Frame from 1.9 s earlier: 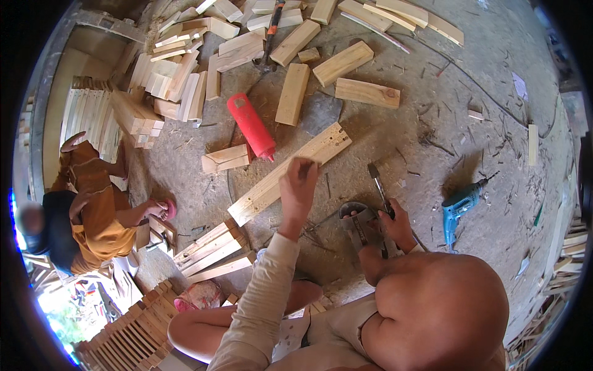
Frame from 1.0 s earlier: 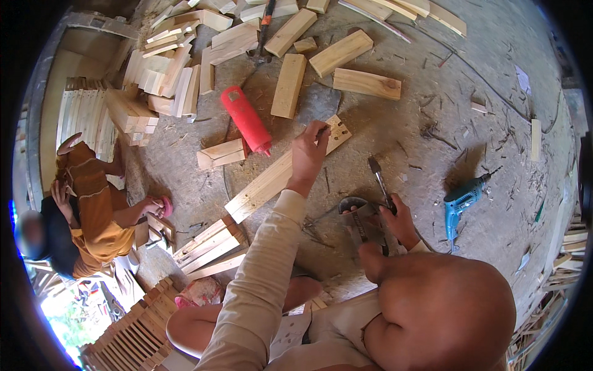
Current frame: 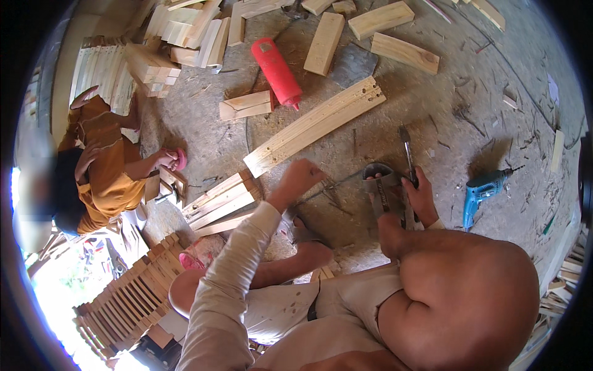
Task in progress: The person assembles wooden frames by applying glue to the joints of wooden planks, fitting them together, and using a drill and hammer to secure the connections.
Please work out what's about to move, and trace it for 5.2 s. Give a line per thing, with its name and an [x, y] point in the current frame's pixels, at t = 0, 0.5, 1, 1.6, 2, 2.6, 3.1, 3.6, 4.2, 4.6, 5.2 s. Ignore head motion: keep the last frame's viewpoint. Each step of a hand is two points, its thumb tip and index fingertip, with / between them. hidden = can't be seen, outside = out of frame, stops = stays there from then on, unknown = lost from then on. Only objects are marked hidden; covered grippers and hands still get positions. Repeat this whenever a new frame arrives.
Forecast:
black-handled claw hammer: [410, 158] [407, 159] [405, 159] [404, 160] [403, 153] [403, 155] [404, 155] [400, 156] [399, 157] stops
left hand: [325, 173]/[312, 176] [323, 173]/[317, 178] [314, 174]/[313, 172] [340, 186]/[330, 185] [290, 170]/[293, 168] [250, 147]/[251, 146] [258, 148]/[256, 152] [268, 151]/[265, 153] [260, 152]/[265, 156] [268, 156]/[273, 162] [286, 163]/[269, 154]

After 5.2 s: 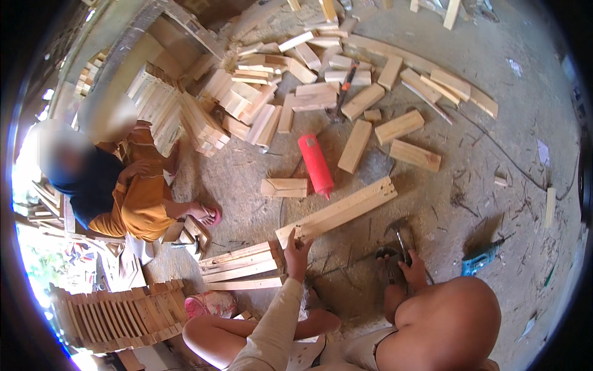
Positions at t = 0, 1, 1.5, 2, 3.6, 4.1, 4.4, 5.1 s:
red glue bottle: [315, 164] [315, 164] [315, 164] [315, 164] [315, 164] [326, 155] [326, 151] hidden
short flat wooden block: [270, 126] [270, 126] [270, 126] [273, 129] [119, 241] [136, 250] [123, 274] [170, 266]
left hand: [311, 240]/[297, 230] [296, 189]/[288, 182] [273, 134]/[260, 128] [274, 136]/[254, 131] [138, 269]/[148, 230] [164, 267]/[160, 227] [141, 259]/[150, 234] [216, 270]/[212, 234]
right hand: [399, 264]/[409, 252] [394, 265]/[399, 247] [374, 277]/[378, 263] [374, 277]/[377, 266] [362, 243]/[365, 232] [319, 166]/[331, 147] [323, 147]/[327, 137] unknown

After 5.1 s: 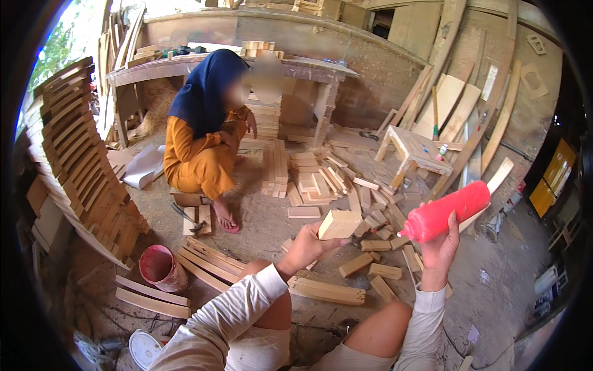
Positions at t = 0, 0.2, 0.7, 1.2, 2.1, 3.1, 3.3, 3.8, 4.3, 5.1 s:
red glue bottle: [447, 211] [459, 206] [439, 211] [430, 208] [419, 222] [396, 318] [390, 314] [393, 310] stops
short flat wooden block: [339, 224] [349, 233] [353, 249] [347, 248] [307, 233] [277, 234] [282, 236] [287, 245] [379, 239] [366, 333]
left hand: [346, 242]/[346, 231] [351, 250]/[353, 238] [357, 262]/[362, 247] [350, 262]/[356, 249] [319, 230]/[323, 222] [277, 217]/[282, 219] [284, 222]/[287, 222] [290, 235]/[294, 233] [397, 243]/[386, 241] [336, 307]/[341, 293]
right hand: [455, 213]/[445, 198] [460, 214]/[455, 190] [428, 221]/[434, 194] [410, 220]/[423, 194] [408, 235]/[419, 216] [401, 319]/[403, 316] [396, 308]/[399, 306] [381, 307]/[382, 296] [379, 266]/[381, 248] [368, 329]/[371, 327]

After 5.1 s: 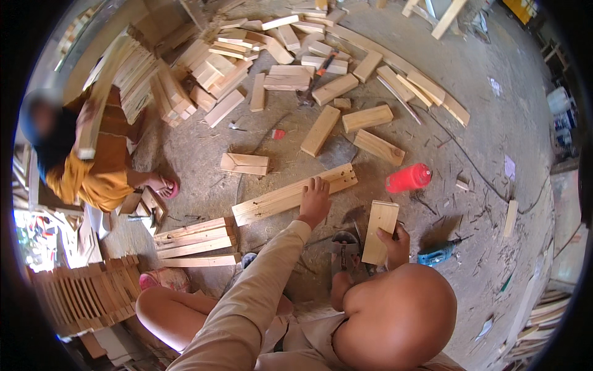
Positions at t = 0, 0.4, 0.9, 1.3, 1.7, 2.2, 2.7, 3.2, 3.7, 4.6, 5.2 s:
short flat wooden block: [380, 232] [380, 215] [376, 210] [384, 208] [361, 189] [343, 194] [343, 192] [325, 192] [310, 194] [311, 197] [319, 196]
long wooden plank with nails: [293, 190] [292, 187] [292, 182] [290, 160] [251, 140] [271, 189] [279, 196] [265, 203] [253, 210] stops
left hand: [330, 200]/[325, 180] [317, 194]/[313, 168] [334, 179]/[319, 159] [312, 136]/[309, 139] [280, 113]/[287, 117] [310, 189]/[303, 169] [337, 196]/[317, 179] [323, 199]/[303, 183] [306, 200]/[285, 188] [306, 203]/[282, 190] [310, 201]/[287, 182]
right hand: [380, 230]/[383, 220] [379, 212]/[380, 206] [376, 209]/[377, 202] [381, 206]/[398, 190] [348, 203]/[376, 177] [336, 205]/[356, 181] [334, 201]/[354, 181] [317, 201]/[337, 177] [303, 203]/[320, 180] [303, 204]/[321, 178] [325, 208]/[341, 187]

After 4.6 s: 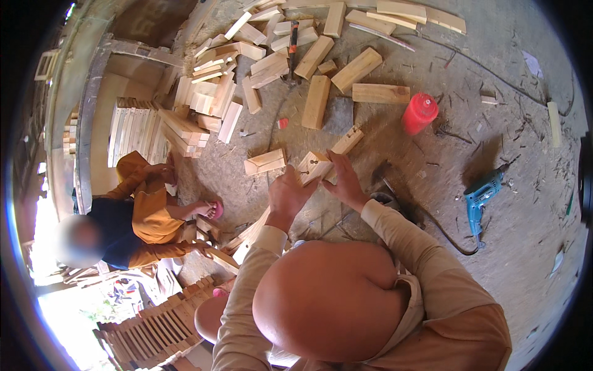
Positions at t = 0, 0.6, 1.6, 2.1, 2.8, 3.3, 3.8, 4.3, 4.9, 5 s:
black-handled claw hammer: [389, 185] [389, 185] [390, 154] [346, 159] [359, 162] [362, 174] [409, 190] hidden [315, 128] [319, 144]
short flat wooden block: [326, 173] [331, 169] [331, 165] [331, 162] [336, 162] [335, 163] [330, 165] stops
left hand: [320, 181]/[294, 177] [323, 178]/[297, 167] [325, 174]/[303, 165] [326, 173]/[306, 165] [330, 169]/[310, 161] [328, 172]/[309, 161] [324, 174]/[305, 166] [323, 173]/[307, 165] [325, 176]/[302, 166] [325, 176]/[302, 165]
right hand: [323, 182]/[327, 151] [346, 177]/[354, 151] [392, 183]/[395, 173] [368, 192]/[382, 183] [383, 185]/[391, 167] [381, 188]/[388, 175] [399, 195]/[401, 179] unknown

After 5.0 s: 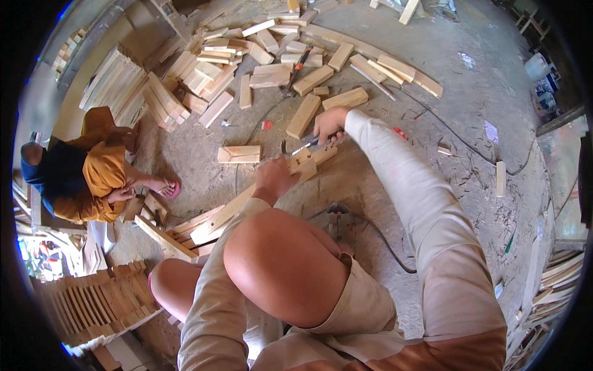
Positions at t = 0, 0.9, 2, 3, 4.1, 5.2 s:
black-handled claw hammer: [304, 147] [322, 131] [341, 175] [484, 155] [370, 188] [372, 212]
long wooden plank with nails: [248, 198] [253, 198] [253, 198] [251, 202] [240, 192] [242, 187]
left hand: [301, 175]/[281, 161] [304, 173]/[286, 162] [301, 168]/[286, 158] [301, 175]/[289, 168] [291, 168]/[267, 159] [275, 188]/[253, 169]
right hand: [319, 143]/[318, 140] [343, 140]/[344, 137] [352, 189]/[357, 179] [387, 172]/[384, 170] [373, 219]/[378, 220] [381, 239]/[386, 236]

